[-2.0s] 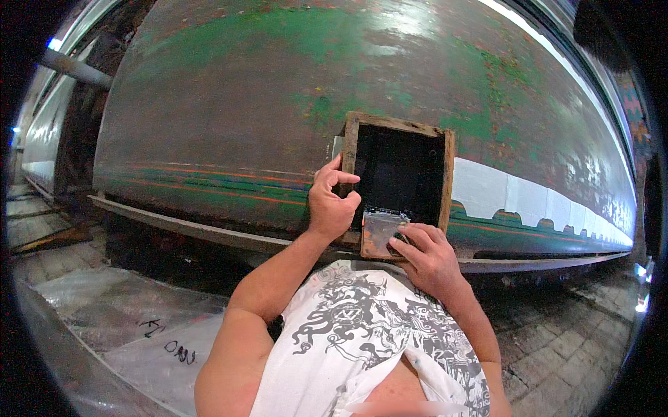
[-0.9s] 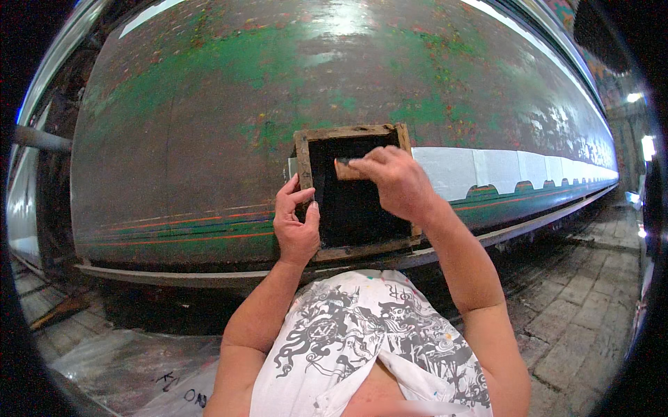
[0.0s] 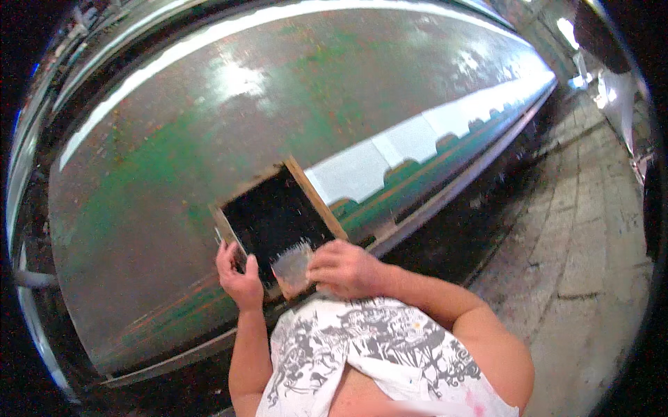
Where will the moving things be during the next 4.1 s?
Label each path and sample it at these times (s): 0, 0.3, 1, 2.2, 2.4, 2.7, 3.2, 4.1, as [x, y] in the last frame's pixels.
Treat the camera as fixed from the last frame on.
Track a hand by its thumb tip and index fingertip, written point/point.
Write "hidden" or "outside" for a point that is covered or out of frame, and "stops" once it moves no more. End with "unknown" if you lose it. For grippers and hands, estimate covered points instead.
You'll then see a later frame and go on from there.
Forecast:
wooden screen printing frame: [280, 226] [278, 225] [235, 192] [167, 245] [183, 211] [284, 157] [363, 172] [366, 171]
small wooden squeegee: [295, 270] [299, 271] [282, 232] [256, 265] [264, 234] [344, 201] [386, 206] [386, 207]
left hand: [250, 260]/[235, 245] [249, 264]/[238, 244] [220, 252]/[190, 240] [197, 324]/[157, 341] [198, 291]/[158, 298] [269, 220]/[233, 208] [340, 205]/[328, 188] [348, 204]/[344, 192]
right hand: [324, 286]/[313, 276] [344, 276]/[336, 271] [389, 237]/[391, 232] [433, 178]/[429, 173] [436, 173]/[431, 165] [428, 167]/[417, 151] [427, 189]/[418, 175] [415, 208]/[403, 202]

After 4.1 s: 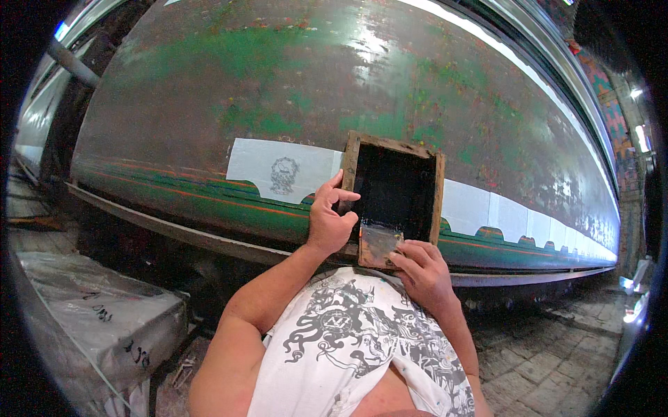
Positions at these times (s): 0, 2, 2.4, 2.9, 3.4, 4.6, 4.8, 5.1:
wooden screen printing frame: [391, 198] [392, 204] [392, 199] [390, 201] [401, 197] [464, 214] stops
small wooden squeegee: [380, 245] [395, 173] [387, 225] [380, 245] [396, 252] [460, 255] [463, 248] [466, 245]
left hand: [349, 212]/[355, 198] [348, 216]/[354, 209] [348, 212]/[354, 203] [345, 216]/[351, 193] [349, 218]/[357, 203] [427, 227]/[432, 218] stops
right hand: [402, 270]/[395, 256] [417, 182]/[404, 166] [403, 237]/[391, 221] [394, 268]/[397, 248] [430, 263]/[438, 247] [468, 269]/[469, 257] [473, 259]/[469, 248] [483, 249]/[472, 242]

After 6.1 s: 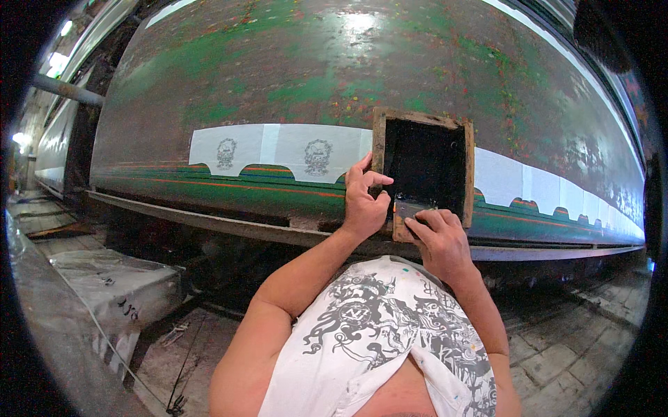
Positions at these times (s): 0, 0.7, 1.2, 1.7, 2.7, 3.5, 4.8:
wooden screen printing frame: [423, 172] [451, 173] [497, 187] [496, 186] [489, 181] [562, 197] [617, 224]
small wooden squeegee: [413, 223] [446, 227] [495, 231] [497, 229] [489, 226] [545, 228] [605, 241]
left hand: [381, 192]/[387, 182] [404, 195]/[412, 181] [463, 203]/[470, 192] [462, 200]/[467, 189] [455, 203]/[459, 184] [548, 216]/[551, 194] [611, 228]/[614, 212]
right hand: [422, 240]/[414, 221] [476, 241]/[485, 225] [515, 247]/[520, 235] [512, 232]/[504, 221] [494, 250]/[493, 231] [610, 281]/[614, 277] [617, 252]/[614, 241]

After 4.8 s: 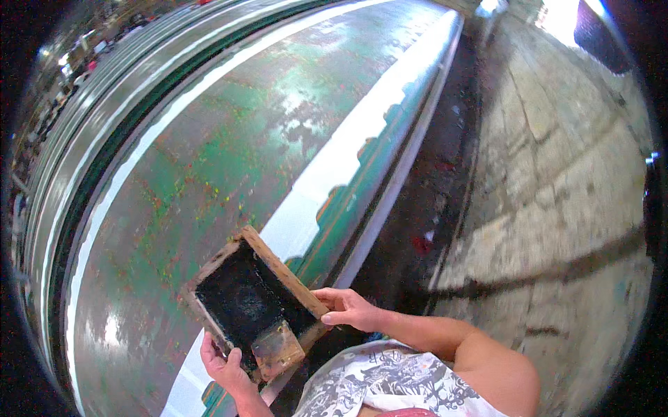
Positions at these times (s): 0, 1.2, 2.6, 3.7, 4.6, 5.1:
wooden screen printing frame: [254, 302] [380, 114] [428, 55] [445, 37] [441, 32] [446, 27]
small wooden squeegee: [277, 350] [409, 153] [447, 74] [462, 46] [457, 39] [459, 38]
left hand: [237, 354]/[209, 335] [396, 144]/[370, 143] [441, 65]/[424, 63] [455, 41]/[444, 40] [453, 35]/[444, 34] [457, 35]/[448, 33]
right hand: [321, 319]/[305, 296] [438, 122]/[417, 114] [445, 57]/[440, 60] [456, 40]/[451, 42] [451, 35]/[449, 38] [451, 26]/[451, 30]

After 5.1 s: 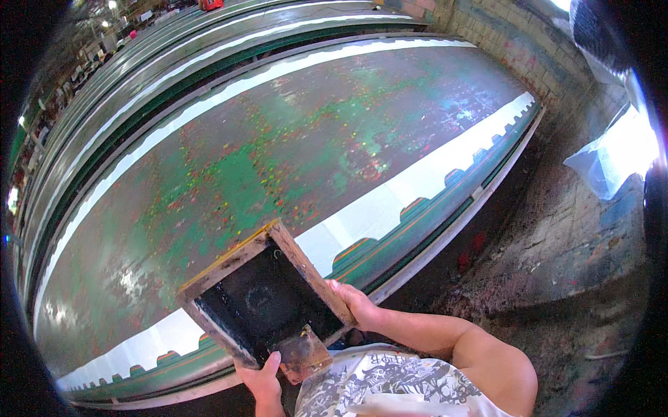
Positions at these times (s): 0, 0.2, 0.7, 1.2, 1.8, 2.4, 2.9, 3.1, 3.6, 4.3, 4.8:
wooden screen printing frame: [265, 302] [277, 285] [346, 227] [414, 192] [440, 165] [475, 144] [486, 128] [501, 120] [518, 110] [521, 99] [533, 94]
small wooden squeegee: [302, 354] [312, 339] [383, 274] [449, 224] [468, 192] [501, 168] [505, 154] [516, 146] [530, 129] [531, 115] [543, 109]
left hand: [276, 356]/[243, 338] [289, 340]/[255, 324] [362, 274]/[327, 266] [436, 224]/[408, 217] [457, 190]/[431, 184] [495, 165]/[476, 159] [499, 148]/[481, 141] [511, 138]/[495, 129] [527, 121]/[513, 115] [527, 108]/[517, 103] [540, 104]/[532, 99]
right hand: [331, 279]/[317, 298] [342, 261]/[328, 282] [404, 207]/[389, 221] [449, 177]/[440, 188] [470, 154]/[460, 163] [492, 141]/[485, 147] [506, 132]/[502, 136] [518, 127]/[513, 129] [532, 118]/[528, 121] [534, 106]/[531, 108] [541, 98]/[537, 98]

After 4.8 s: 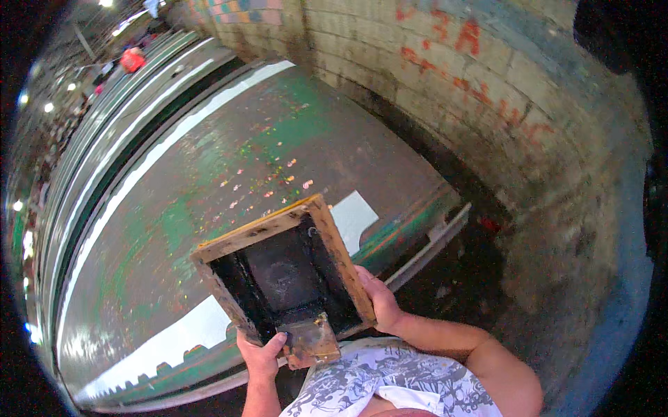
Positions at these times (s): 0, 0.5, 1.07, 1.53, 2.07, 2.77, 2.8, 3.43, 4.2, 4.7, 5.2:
wooden screen printing frame: [285, 278] [338, 225] [426, 159] [434, 141] [379, 92] [302, 44] [298, 45] [249, 38] [222, 35] [203, 41] [203, 37]
small wooden squeegee: [309, 341] [364, 277] [458, 191] [472, 165] [417, 106] [333, 50] [330, 50] [274, 36] [239, 33] [217, 39] [217, 33]
left hand: [281, 334]/[256, 311] [342, 274]/[314, 259] [438, 188]/[411, 179] [461, 165]/[432, 167] [406, 105]/[380, 113] [324, 47]/[304, 58] [321, 46]/[301, 58] [265, 37]/[252, 45] [231, 31]/[226, 39] [209, 39]/[212, 41] [209, 31]/[209, 38]
right hand: [361, 271]/[338, 274] [405, 210]/[389, 217] [464, 146]/[448, 151] [457, 124]/[449, 135] [401, 77]/[396, 84] [318, 36]/[315, 43] [315, 36]/[312, 43] [263, 30]/[261, 36] [233, 19]/[235, 23] [226, 34]/[227, 36] [237, 44]/[237, 47]

